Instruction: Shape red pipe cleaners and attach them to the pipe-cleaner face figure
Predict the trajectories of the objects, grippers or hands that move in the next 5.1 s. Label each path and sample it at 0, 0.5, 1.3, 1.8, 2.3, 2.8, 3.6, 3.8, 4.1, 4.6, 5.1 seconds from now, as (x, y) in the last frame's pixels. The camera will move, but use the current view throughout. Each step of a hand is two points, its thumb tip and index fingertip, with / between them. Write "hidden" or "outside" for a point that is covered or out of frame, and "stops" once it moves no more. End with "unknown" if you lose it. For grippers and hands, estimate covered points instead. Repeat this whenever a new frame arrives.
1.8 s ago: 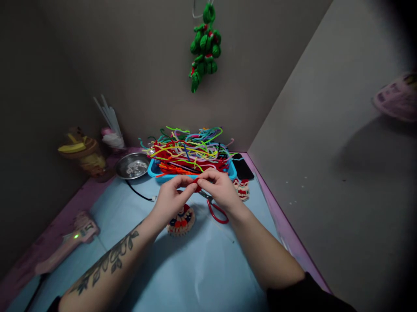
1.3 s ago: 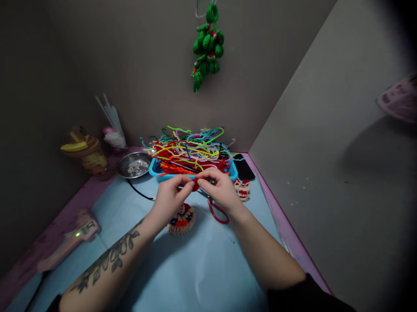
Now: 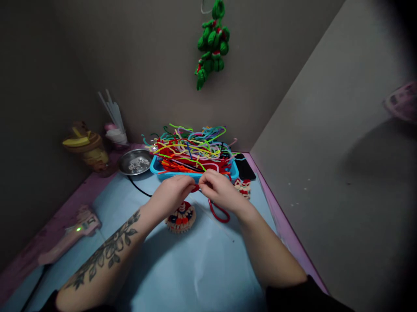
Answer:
red teardrop pipe-cleaner coil: (196, 188) (195, 186) (191, 177) (191, 182) (191, 179) (193, 181) (192, 178) (194, 176) (193, 181) stops
left hand: (193, 187)/(194, 191) (192, 186)/(192, 192) (189, 173)/(188, 177) (190, 176)/(189, 182) (188, 173)/(188, 179) (189, 176)/(189, 181) (187, 173)/(189, 176) (189, 173)/(190, 174) (190, 176)/(190, 182) stops
right hand: (202, 185)/(201, 189) (199, 183)/(198, 186) (195, 179)/(194, 179) (193, 184)/(196, 190) (189, 182)/(193, 188) (189, 183)/(194, 192) (190, 181)/(193, 189) (193, 180)/(194, 187) (189, 183)/(191, 191) stops

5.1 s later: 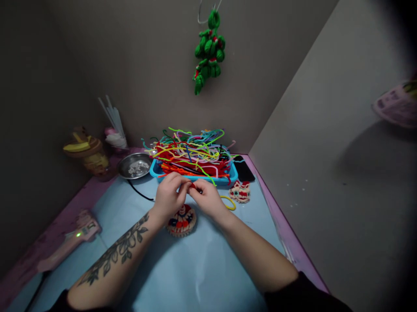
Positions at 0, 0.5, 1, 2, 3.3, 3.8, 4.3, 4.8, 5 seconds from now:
red teardrop pipe-cleaner coil: (192, 185) (192, 181) (191, 186) (194, 178) (167, 201) (174, 209) (173, 213) stops
left hand: (188, 182)/(190, 185) (182, 175)/(188, 170) (188, 181)/(188, 185) (192, 180)/(191, 178) (170, 198)/(169, 194) (172, 212)/(175, 201) (170, 214)/(175, 205) (163, 217)/(173, 206) (169, 214)/(175, 206)
right hand: (189, 187)/(193, 196) (189, 184)/(193, 192) (185, 188)/(189, 196) (196, 178)/(199, 184) (216, 182)/(211, 179) (214, 224)/(210, 220) (216, 221)/(212, 219) (213, 226)/(210, 224) (212, 227)/(209, 226)

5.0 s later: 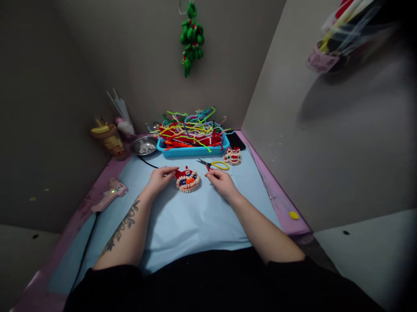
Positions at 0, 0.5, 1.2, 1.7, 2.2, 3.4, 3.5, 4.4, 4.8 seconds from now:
left hand: (175, 172)/(179, 169) (177, 172)/(179, 171) (180, 174)/(183, 172) (178, 171)/(182, 169) (180, 173)/(181, 170) (174, 170)/(176, 169) (174, 171)/(176, 170) (170, 173)/(170, 171) (171, 174)/(173, 171)
right hand: (208, 175)/(206, 177) (206, 176)/(205, 178) (202, 183)/(200, 182) (202, 184)/(200, 183) (199, 186)/(200, 185) (194, 192)/(189, 189) stops

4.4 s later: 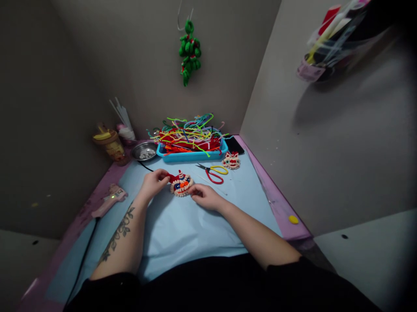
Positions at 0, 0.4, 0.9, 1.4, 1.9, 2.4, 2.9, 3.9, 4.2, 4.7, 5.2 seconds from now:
red teardrop pipe-cleaner coil: (172, 178) (174, 179) (172, 178) (168, 172) (169, 171) (170, 171) (169, 172) (168, 172) (165, 169) (188, 184) (188, 181)
large round pipe-cleaner face figure: (182, 185) (182, 185) (182, 185) (177, 180) (176, 182) (176, 182) (175, 182) (170, 180) stops
left hand: (170, 178)/(170, 176) (171, 179)/(172, 176) (167, 179)/(173, 175) (164, 177)/(169, 167) (163, 178)/(169, 167) (163, 179)/(169, 167) (164, 176)/(169, 167) (165, 175)/(169, 169) (164, 169)/(164, 164) (186, 186)/(187, 172) (189, 182)/(189, 182)
right hand: (193, 198)/(188, 194) (193, 198)/(188, 195) (192, 199)/(186, 195) (179, 200)/(171, 196) (191, 190)/(181, 186) (194, 189)/(183, 186) (193, 190)/(183, 187) (197, 188)/(191, 192) (197, 186)/(190, 188) (191, 182)/(189, 184) (192, 179)/(191, 179)

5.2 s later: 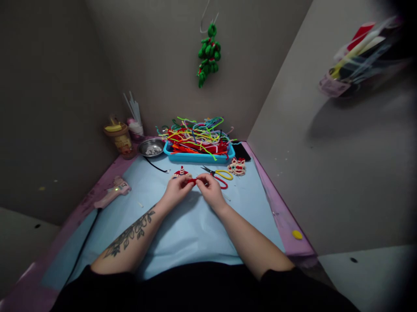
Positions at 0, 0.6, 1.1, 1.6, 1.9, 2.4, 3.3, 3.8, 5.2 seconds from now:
red teardrop pipe-cleaner coil: (193, 181) (194, 181) (195, 182) (194, 183) (193, 185) (193, 194) stops
large round pipe-cleaner face figure: (182, 174) (182, 174) (182, 174) (182, 174) (182, 174) (186, 170) (181, 163) (179, 161) (179, 167)
left hand: (195, 183)/(194, 183) (193, 181)/(193, 182) (196, 185)/(197, 183) (196, 185)/(196, 183) (197, 187)/(196, 184) (179, 178)/(177, 174) (184, 182)/(178, 163) (185, 181)/(188, 172) (176, 172)/(180, 169)
right hand: (198, 180)/(197, 180) (197, 181)/(195, 181) (200, 180)/(198, 182) (199, 180)/(197, 183) (198, 182)/(197, 185) (201, 185)/(197, 185) (218, 143)/(217, 142) (215, 139)/(217, 143) (219, 97)/(219, 100)

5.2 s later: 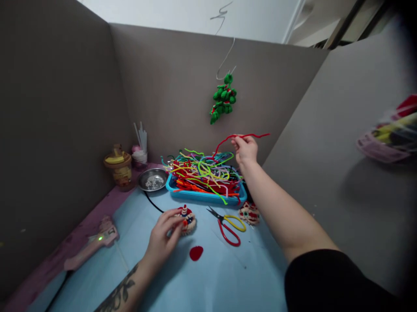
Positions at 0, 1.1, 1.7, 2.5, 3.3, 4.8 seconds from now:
long red pipe cleaner: (238, 136) (200, 186) (203, 192) (195, 200) (202, 194) (206, 193)
left hand: (180, 223)/(185, 219) (191, 191)/(193, 191) (199, 194)/(197, 200) (200, 195)/(200, 191) (198, 194)/(199, 197) (205, 196)/(204, 196)
right hand: (234, 137)/(234, 139) (206, 189)/(202, 185) (208, 190)/(205, 193) (209, 190)/(207, 193) (208, 193)/(208, 197) (209, 196)/(206, 196)

